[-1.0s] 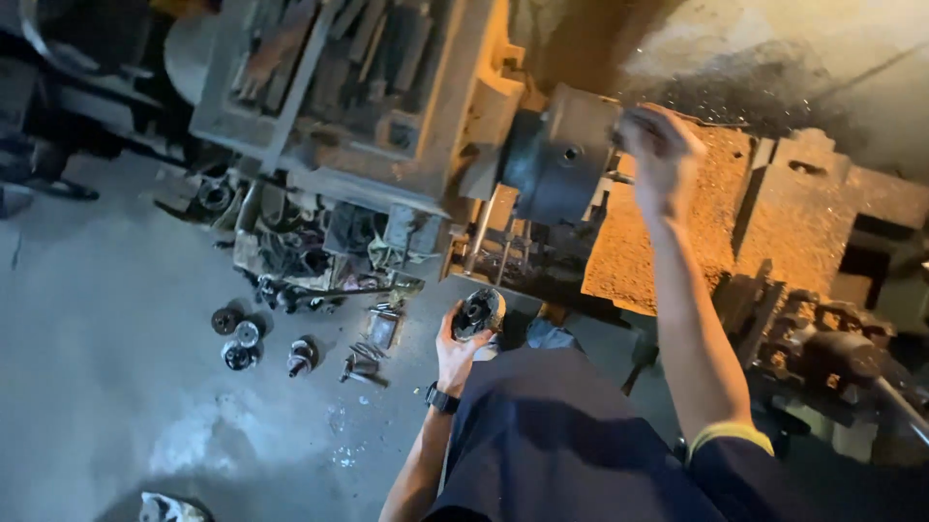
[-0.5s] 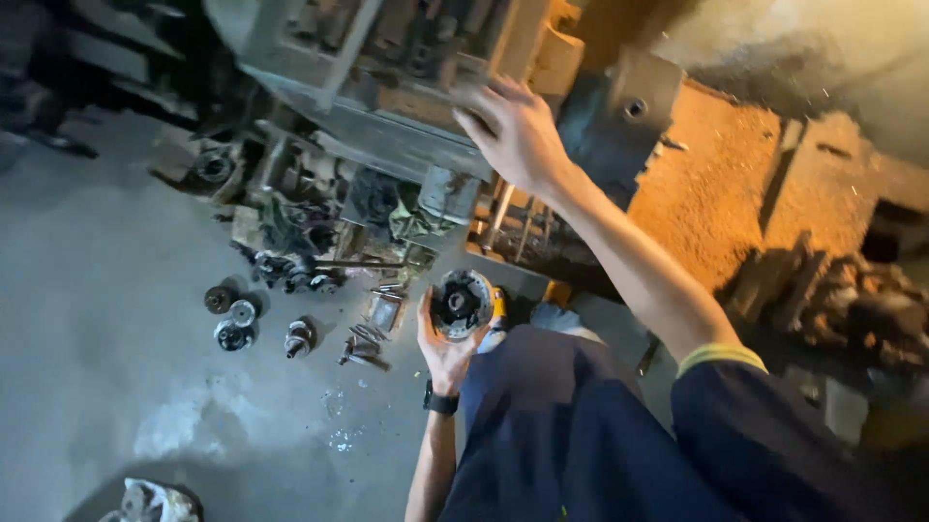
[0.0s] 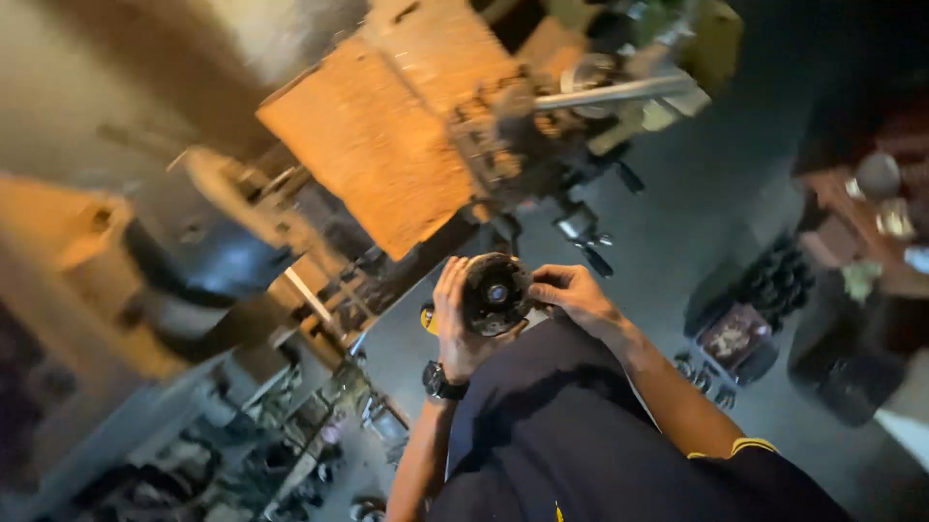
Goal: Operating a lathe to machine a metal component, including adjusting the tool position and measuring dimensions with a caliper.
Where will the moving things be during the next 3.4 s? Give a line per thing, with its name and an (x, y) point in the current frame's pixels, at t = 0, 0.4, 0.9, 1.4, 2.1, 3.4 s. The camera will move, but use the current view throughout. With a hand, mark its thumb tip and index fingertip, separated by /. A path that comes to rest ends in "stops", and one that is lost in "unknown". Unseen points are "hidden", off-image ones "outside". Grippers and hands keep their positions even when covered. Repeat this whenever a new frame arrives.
dark round clutch assembly: (495, 294) (661, 225) (772, 197) (650, 295) outside outside
silver metal clutch drum: (591, 81) (591, 81) (613, 83) (616, 513) outside outside
left hand: (529, 324)/(465, 270) (668, 188)/(678, 125) (621, 86)/(618, 85) (634, 521)/outside outside outside
right hand: (527, 290)/(525, 286) (685, 242)/(680, 243) (803, 200)/(795, 200) (674, 284)/(691, 284) outside outside

